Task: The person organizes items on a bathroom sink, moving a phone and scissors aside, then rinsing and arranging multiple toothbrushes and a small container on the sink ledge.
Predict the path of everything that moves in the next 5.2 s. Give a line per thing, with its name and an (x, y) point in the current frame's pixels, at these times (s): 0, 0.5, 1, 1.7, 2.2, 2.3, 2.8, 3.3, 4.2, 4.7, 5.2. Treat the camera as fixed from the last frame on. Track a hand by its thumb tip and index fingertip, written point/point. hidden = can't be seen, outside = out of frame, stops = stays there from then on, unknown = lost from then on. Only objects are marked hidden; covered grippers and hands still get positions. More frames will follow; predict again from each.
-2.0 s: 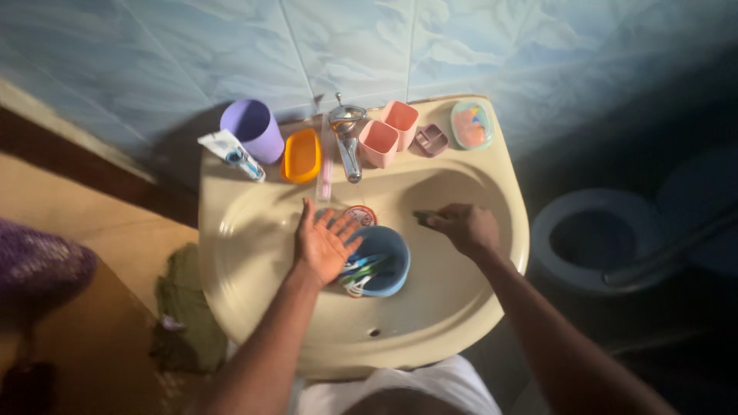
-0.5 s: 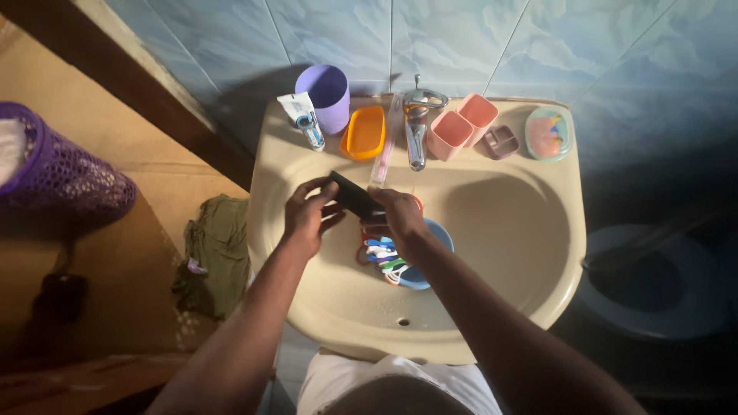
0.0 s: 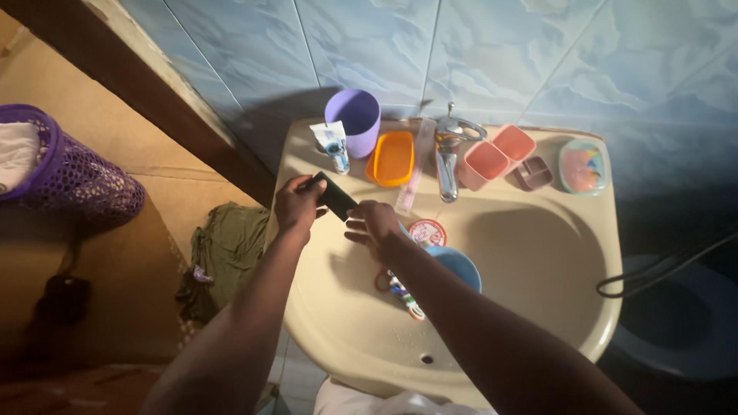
dark rectangular phone: (334, 197) (313, 187) (308, 162) (315, 159) stops
red-handled scissors: (383, 278) (383, 278) (383, 278) (383, 278) (401, 244) (398, 241) (402, 251) (384, 283) (471, 288) (496, 266) (491, 257)
blue plastic scoop with handle: (450, 274) (450, 274) (450, 274) (458, 271) (473, 272) (476, 271) (470, 271) (435, 278) (429, 282) stops
left hand: (322, 183)/(314, 178) (306, 168)/(295, 163) (292, 145)/(284, 150) (426, 257)/(428, 246) (409, 259)/(392, 255) (415, 251)/(393, 250) (410, 253)/(386, 251) (389, 303)/(384, 316) (491, 315)/(481, 319) (461, 233)/(455, 231) (456, 234)/(455, 231)
right hand: (358, 208)/(353, 208) (323, 197)/(317, 196) (404, 262)/(379, 252) (500, 266)/(510, 262) (516, 282)/(514, 270) (517, 282)/(517, 268) (516, 268)/(508, 255) (469, 264)/(460, 251) (471, 282)/(463, 275) (503, 258)/(489, 256) (502, 257)/(494, 256)

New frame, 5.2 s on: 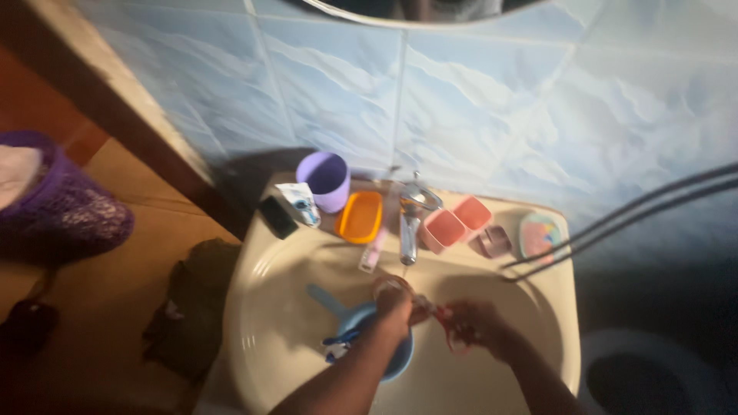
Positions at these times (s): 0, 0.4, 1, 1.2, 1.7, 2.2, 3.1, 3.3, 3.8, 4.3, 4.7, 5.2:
red-handled scissors: (443, 316) (426, 293) (402, 279) (399, 282) (371, 282) (379, 275) (394, 263) (392, 264) (405, 267) (448, 278) (397, 268) (384, 268)
left hand: (412, 292)/(412, 288) (400, 278)/(403, 279) (389, 270)/(391, 271) (386, 274)/(391, 277) (361, 271)/(369, 270) (349, 269)/(356, 268) (372, 261)/(376, 255) (378, 263)/(378, 258) (374, 257)/(377, 258) (396, 261)/(406, 268) (346, 273)/(351, 271) (334, 270)/(343, 270)
right hand: (452, 317)/(447, 316) (441, 299)/(443, 289) (425, 272)/(420, 273) (435, 274)/(427, 272) (385, 255)/(376, 257) (368, 259)/(361, 262) (411, 263)/(406, 255) (408, 266)/(405, 265) (434, 273)/(433, 261) (478, 287)/(471, 275) (425, 268)/(425, 260) (415, 262)/(408, 262)

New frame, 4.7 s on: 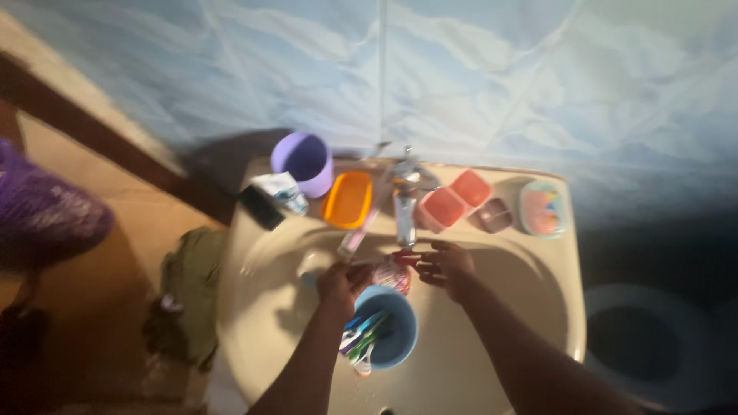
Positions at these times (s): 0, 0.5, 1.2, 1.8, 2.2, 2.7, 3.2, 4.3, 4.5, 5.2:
red-handled scissors: (400, 257) (388, 258) (438, 271) (491, 340) (489, 339) (415, 309) (315, 287) (252, 233) (260, 227) (247, 228)
left hand: (346, 264)/(352, 261) (333, 262)/(343, 260) (380, 260)/(400, 269) (418, 299)/(419, 301) (434, 336)/(421, 310) (406, 334)/(426, 340) (309, 313)/(319, 307) (240, 239)/(232, 231) (250, 233)/(235, 228) (240, 226)/(241, 222)
right hand: (430, 255)/(429, 246) (419, 249)/(411, 249) (482, 273)/(469, 275) (512, 348)/(513, 353) (496, 367)/(498, 376) (443, 352)/(454, 348) (338, 351)/(350, 324) (371, 355)/(375, 338) (391, 344)/(391, 326) (432, 337)/(431, 324)

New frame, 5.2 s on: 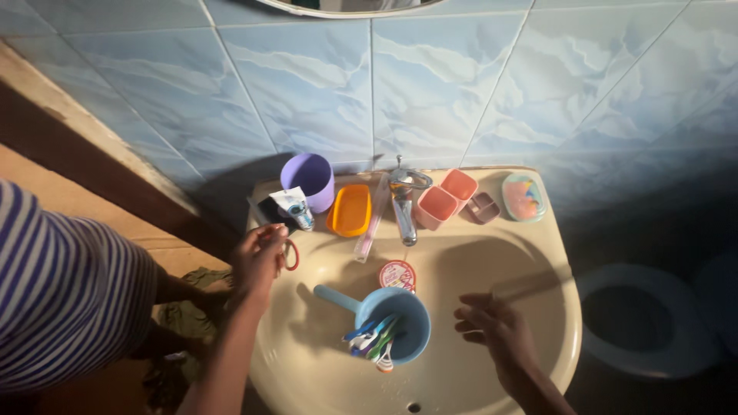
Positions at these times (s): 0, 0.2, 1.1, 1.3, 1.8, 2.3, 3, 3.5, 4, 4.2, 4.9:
blue plastic scoop with handle: (392, 325) (392, 325) (392, 325) (392, 325) (403, 331) (412, 330) (388, 309) (393, 310) (375, 314) stops
round red jar with printed lid: (397, 278) (397, 278) (397, 278) (397, 278) (411, 280) (409, 274) (449, 268) (427, 271) (380, 265) (393, 260) (421, 263)
left hand: (280, 230)/(278, 228) (171, 292)/(200, 262) (376, 298)/(375, 295) (367, 312)/(361, 310) (388, 320)/(375, 292) (383, 314)/(378, 294) (360, 316)/(351, 297) (366, 330)/(349, 312) (375, 288)/(369, 274) (382, 272)/(371, 260) (409, 266)/(406, 256)
right hand: (470, 309)/(464, 300) (476, 312)/(469, 303) (457, 289)/(451, 281) (446, 313)/(445, 301) (417, 286)/(422, 262) (418, 291)/(396, 267) (455, 269)/(462, 266) (429, 270)/(427, 272) (379, 270)/(405, 243) (383, 265)/(403, 244) (412, 273)/(429, 261)

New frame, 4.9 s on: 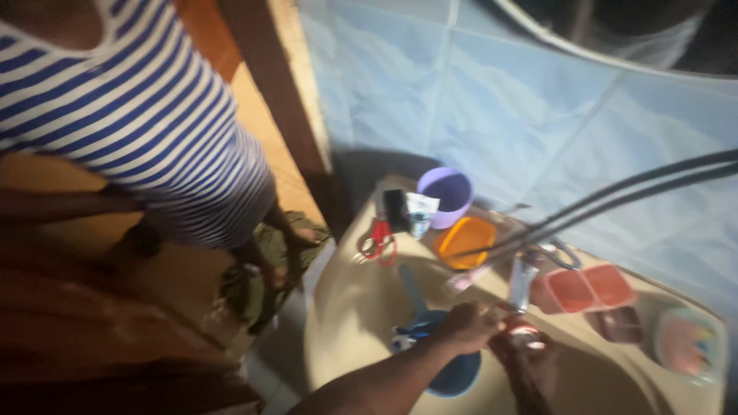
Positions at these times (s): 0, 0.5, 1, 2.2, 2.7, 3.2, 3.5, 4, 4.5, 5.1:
round red jar with printed lid: (519, 337) (520, 339) (500, 324) (529, 344) (551, 412) outside outside outside outside (481, 401)
left hand: (506, 331)/(505, 320) (520, 317)/(509, 316) (499, 307)/(473, 299) (497, 328)/(503, 321) (562, 388)/(539, 393) outside outside outside outside (491, 412)/(478, 375)
right hand: (500, 339)/(521, 338) (540, 346)/(522, 347) (524, 320)/(507, 318) (521, 356)/(542, 339) outside/(567, 405) outside outside outside outside outside/(534, 400)

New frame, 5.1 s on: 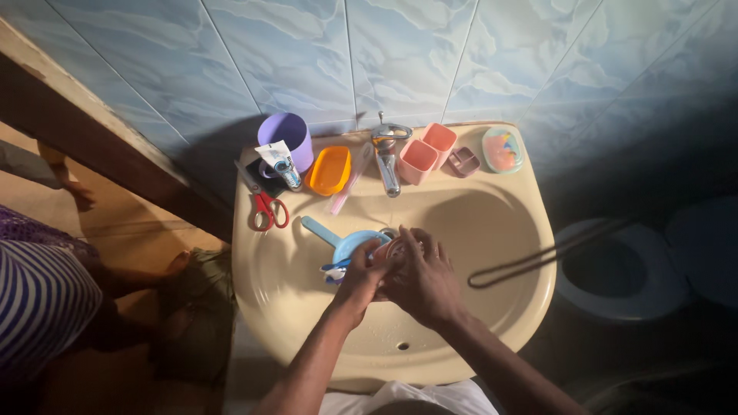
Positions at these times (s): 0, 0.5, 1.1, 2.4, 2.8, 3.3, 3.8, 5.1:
round red jar with printed lid: (393, 259) (405, 264) (542, 213) (524, 172) stops
bunch of toothbrushes: (338, 272) (338, 272) (338, 272) (351, 268) (357, 276) (364, 274) (356, 281) (372, 269)
left hand: (393, 258)/(380, 245) (409, 259)/(390, 249) (428, 256)/(409, 248) (381, 261)/(380, 257) (356, 255)/(355, 251) (340, 252)/(340, 247) (325, 257)/(325, 250) (357, 225)/(356, 220)
right hand: (385, 286)/(406, 226) (402, 280)/(432, 226) (539, 226)/(582, 186) (490, 211)/(517, 188) (379, 268)/(369, 245) (367, 281)/(359, 272) (357, 287)/(358, 274) (400, 249)/(393, 242)

